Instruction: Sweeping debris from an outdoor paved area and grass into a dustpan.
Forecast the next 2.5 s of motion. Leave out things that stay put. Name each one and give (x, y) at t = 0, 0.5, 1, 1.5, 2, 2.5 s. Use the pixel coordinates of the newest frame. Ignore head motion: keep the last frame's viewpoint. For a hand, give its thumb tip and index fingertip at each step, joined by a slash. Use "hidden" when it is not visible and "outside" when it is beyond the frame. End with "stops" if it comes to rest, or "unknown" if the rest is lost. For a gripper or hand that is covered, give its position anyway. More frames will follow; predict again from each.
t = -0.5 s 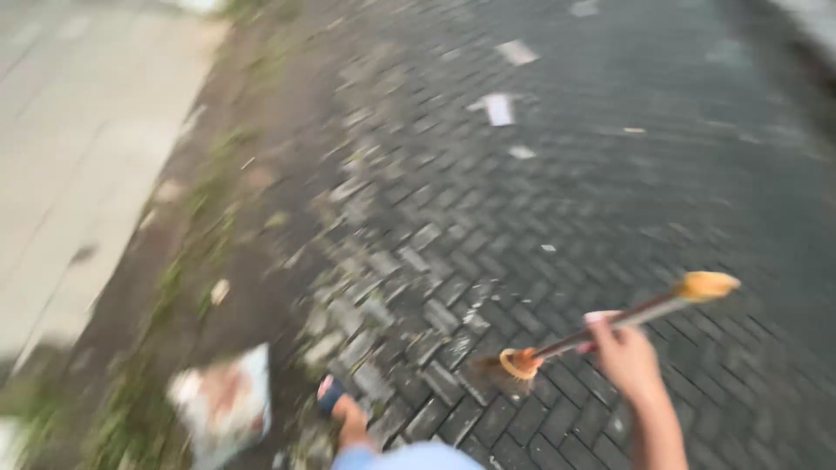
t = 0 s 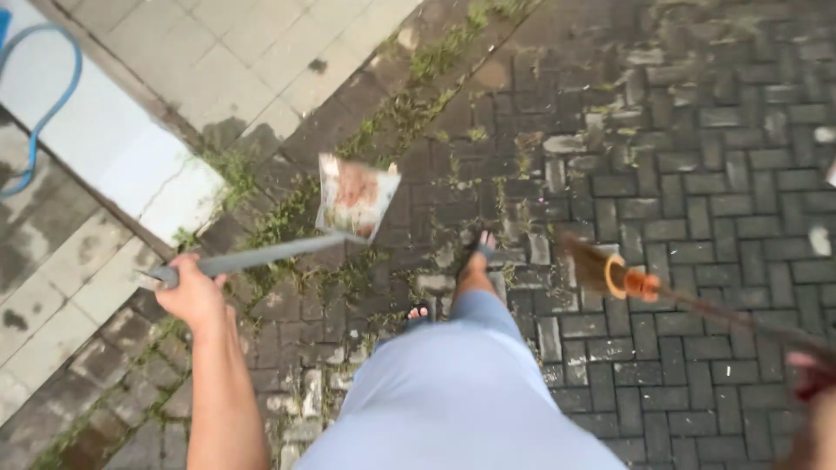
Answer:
stick broom with orange collar: (699, 308) (676, 37) outside outside outside outside
rusty long-handled metal dustpan: (340, 222) (332, 60) outside outside outside outside
left hand: (180, 254)/(191, 251) (198, 112)/(198, 116) outside outside outside outside
right hand: (835, 353)/(814, 342) outside/(789, 3) outside outside outside outside

